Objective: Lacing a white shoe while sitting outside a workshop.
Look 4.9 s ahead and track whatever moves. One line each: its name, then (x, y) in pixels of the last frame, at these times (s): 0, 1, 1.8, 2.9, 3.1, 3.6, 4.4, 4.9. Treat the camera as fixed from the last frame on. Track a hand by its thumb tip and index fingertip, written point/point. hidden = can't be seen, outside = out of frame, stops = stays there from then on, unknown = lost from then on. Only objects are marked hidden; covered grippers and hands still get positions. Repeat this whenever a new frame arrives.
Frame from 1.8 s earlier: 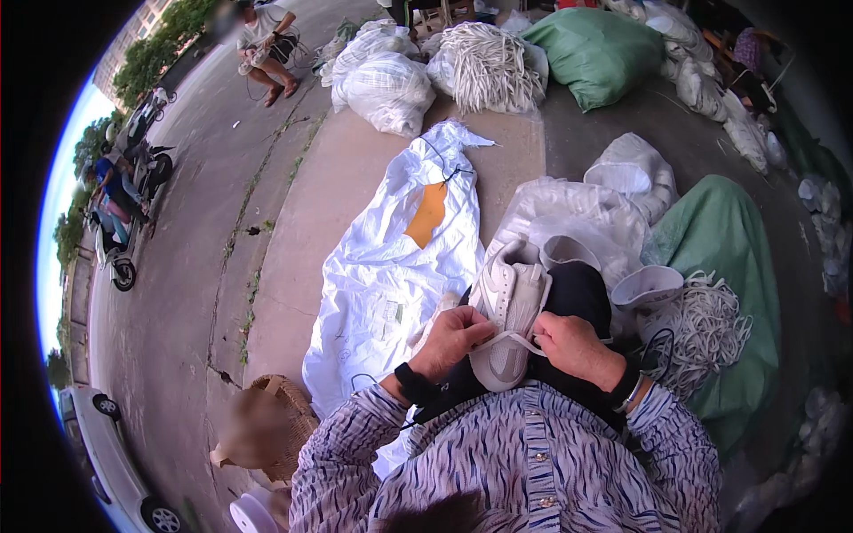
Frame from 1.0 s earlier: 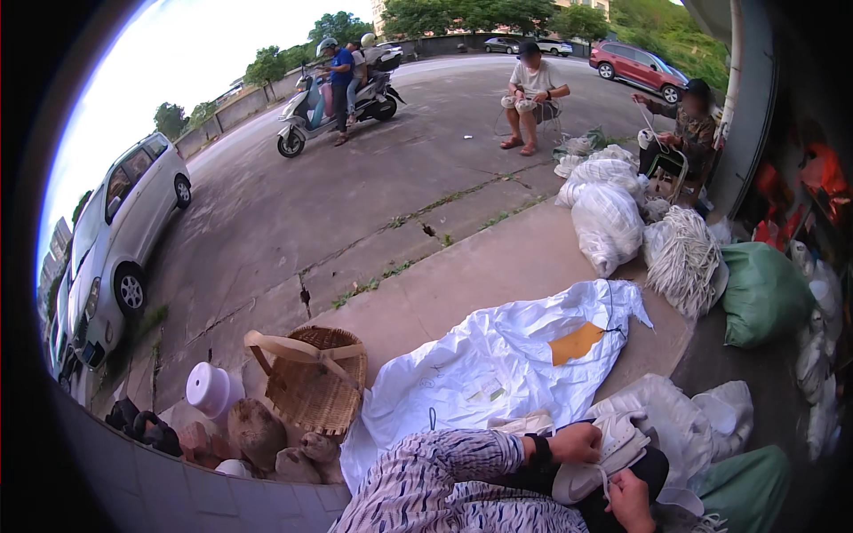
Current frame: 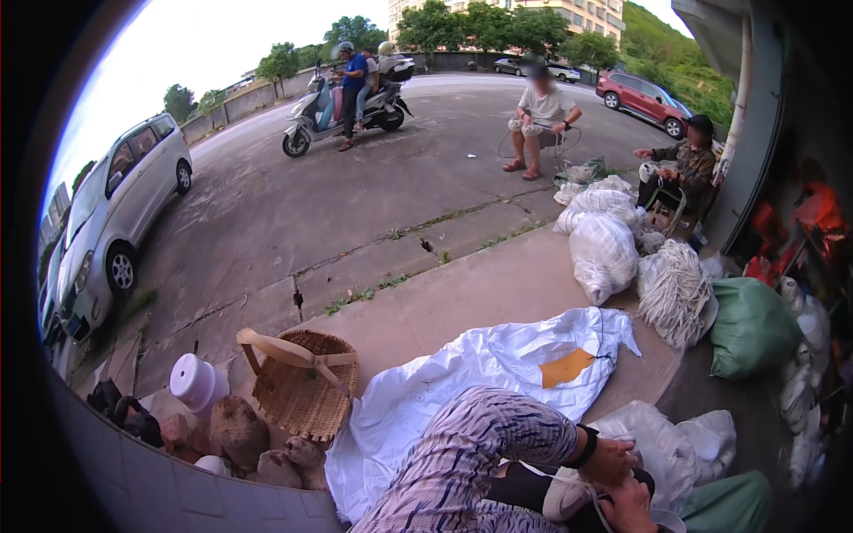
left hand: (600, 480)/(610, 476) (614, 491)/(608, 484) (596, 505)/(605, 494) (622, 476)/(616, 483) (623, 459)/(616, 473) (620, 451)/(611, 465) (622, 458)/(614, 469) (616, 468)/(619, 469)
right hand: (605, 501)/(605, 482) (605, 507)/(606, 498) (601, 503)/(610, 499) (595, 503)/(602, 492) (598, 497)/(599, 488) (598, 495)/(605, 489) (609, 483)/(610, 488) (621, 478)/(615, 482)

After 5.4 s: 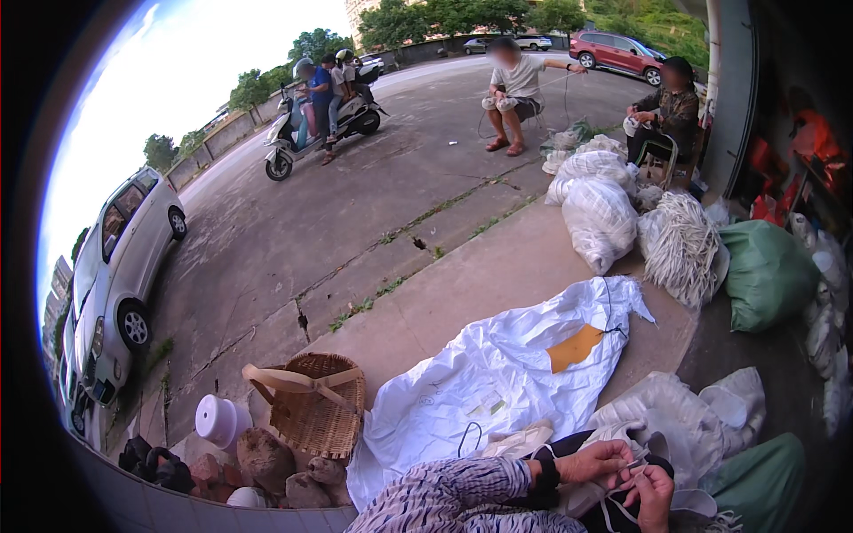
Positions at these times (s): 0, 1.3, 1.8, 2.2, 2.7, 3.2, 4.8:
white sneaker: (586, 490) (598, 474) stops
white shoelace: (613, 493) (629, 491) (634, 481) (594, 478) (601, 486) (605, 490) (599, 483)
left hand: (624, 463)/(630, 463) (634, 466)/(635, 476) (644, 455)/(633, 474) (424, 291)/(440, 293) (578, 478)/(581, 468) (587, 481)/(591, 475) (578, 469)/(574, 457)
right hand: (638, 475)/(632, 474) (681, 487)/(670, 492) (696, 479)/(688, 466) unknown

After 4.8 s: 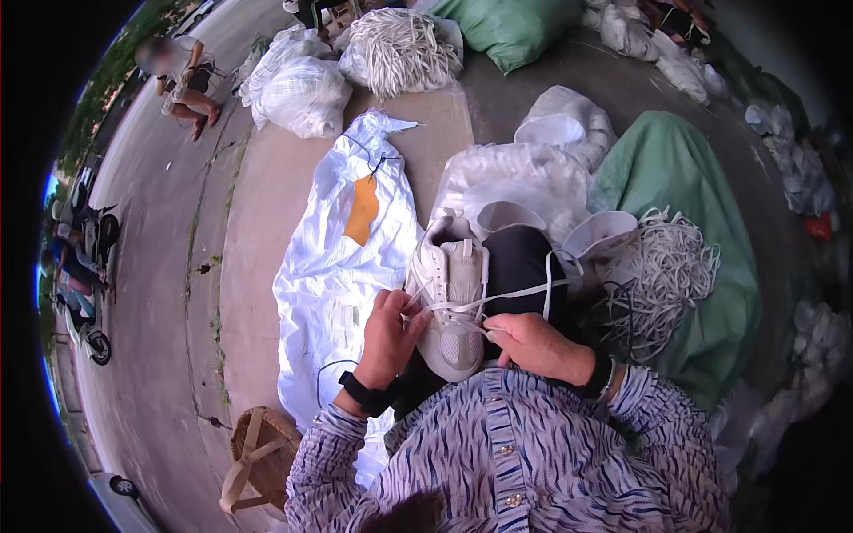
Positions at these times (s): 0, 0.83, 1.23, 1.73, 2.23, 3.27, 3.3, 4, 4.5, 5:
white shoelace: (460, 309) (431, 296) (434, 298) (434, 296) (462, 305) (452, 308) (452, 307) (450, 318) (448, 319) (457, 321)
left hand: (426, 316)/(412, 309) (290, 240)/(299, 236) (412, 301)/(422, 322) (434, 306)/(431, 314) (432, 313)/(426, 314) (396, 290)/(405, 287) (398, 291)/(408, 286) (421, 312)/(422, 322) (421, 304)/(426, 324) (437, 302)/(428, 300)
right hand: (498, 332)/(492, 332) (490, 321)/(484, 311) (457, 313)/(465, 309) (463, 284)/(465, 298) (539, 293)/(538, 300) (494, 300)/(497, 299) (492, 299)/(496, 298) (486, 294)/(491, 292) (488, 304)/(486, 300) (490, 301)/(481, 297)

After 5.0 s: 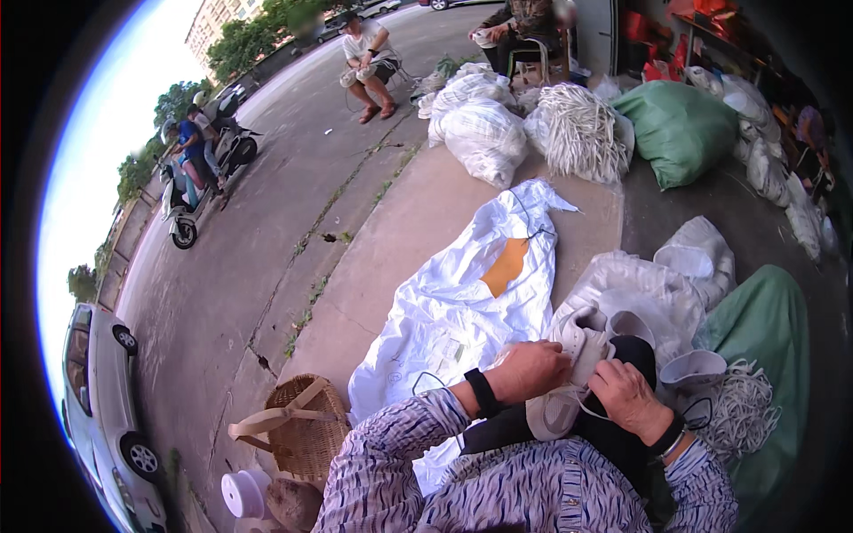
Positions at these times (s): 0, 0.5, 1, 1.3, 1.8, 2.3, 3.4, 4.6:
white shoelace: (570, 394) (575, 391) (591, 382) (581, 381) (619, 389) (590, 378) (593, 378) (569, 365)
left hand: (563, 373)/(557, 368) (569, 371)/(573, 361) (597, 344)/(595, 349) (592, 345)/(595, 347) (618, 354)/(626, 369) (487, 318)/(497, 315) (572, 378)/(567, 377) (472, 263)/(475, 266)
right hand: (602, 389)/(597, 383) (598, 389)/(596, 383) (607, 359)/(607, 367) (584, 365)/(581, 366) (674, 331)/(656, 346) (761, 372)/(752, 373) (667, 373)/(662, 377) (594, 395)/(588, 393)

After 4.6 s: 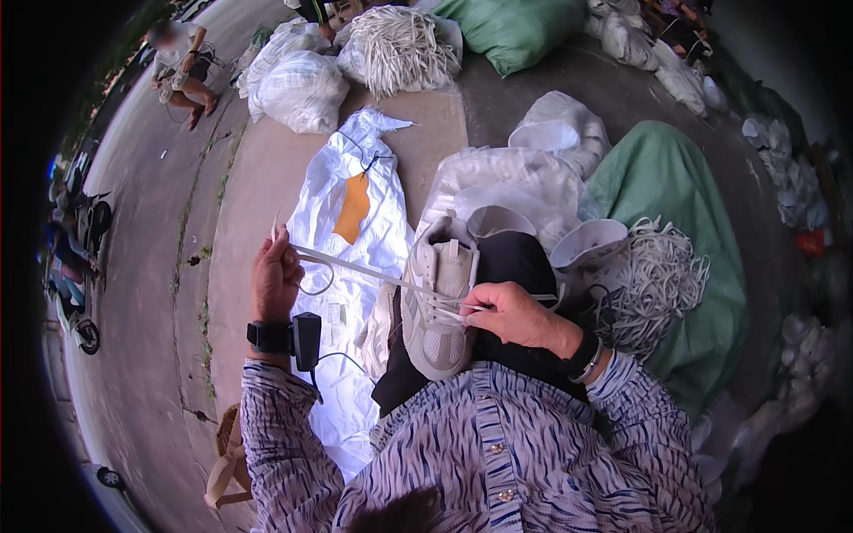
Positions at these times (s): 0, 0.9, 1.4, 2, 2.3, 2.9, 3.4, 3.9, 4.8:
white shoelace: (426, 293) (439, 308) (445, 314) (441, 311) (444, 313) (437, 303) (446, 298) (472, 300) (463, 305)
left hand: (283, 229)/(288, 231) (347, 287)/(358, 293) (413, 312)/(414, 325) (415, 300)/(413, 308) (421, 294)/(415, 298) (439, 292)/(437, 278) (443, 280)/(439, 273) (433, 284)/(430, 282) (420, 290)/(419, 288)
right hand: (469, 316)/(463, 316) (557, 279)/(551, 277) (480, 294)/(485, 293) (477, 299)/(475, 296) (482, 302)/(480, 301) (476, 296)/(475, 293) (472, 296)/(472, 290) (498, 226)/(491, 233) (490, 269)/(477, 273)

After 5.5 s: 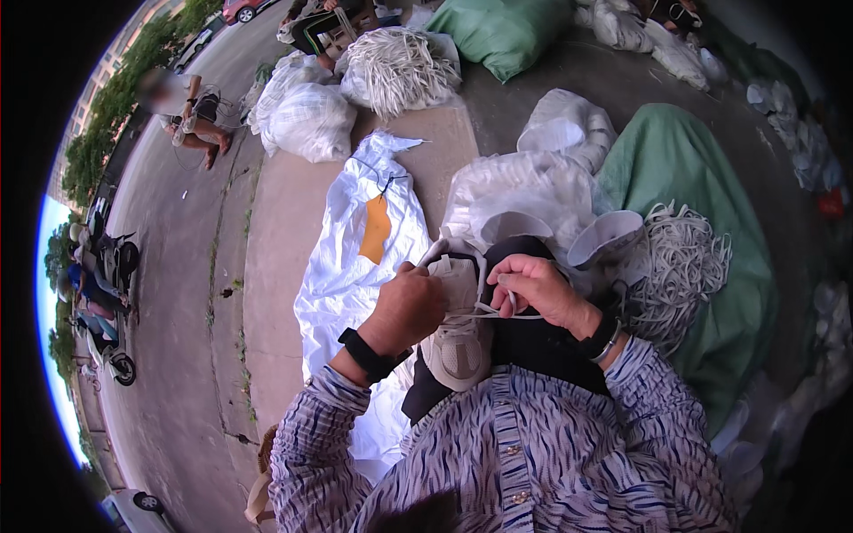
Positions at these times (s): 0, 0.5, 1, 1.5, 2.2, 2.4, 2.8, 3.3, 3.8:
white shoelace: (480, 310) (483, 312) (505, 304) (494, 306) (465, 318) (463, 317) (462, 310) (476, 309) (461, 312)
left hand: (435, 307)/(435, 302) (451, 302)/(454, 290) (471, 309)/(476, 300) (471, 313)/(474, 304) (441, 304)/(442, 296) (446, 306)/(444, 300) (446, 303)/(447, 299) (459, 308)/(458, 304) (407, 292)/(430, 296)
right hand: (502, 276)/(492, 281) (484, 274)/(478, 271) (497, 269)/(497, 269) (483, 278)/(485, 274) (473, 298)/(480, 294) (474, 298)/(479, 294) (478, 296)/(480, 293) (484, 284)/(487, 286) (493, 306)/(499, 304)

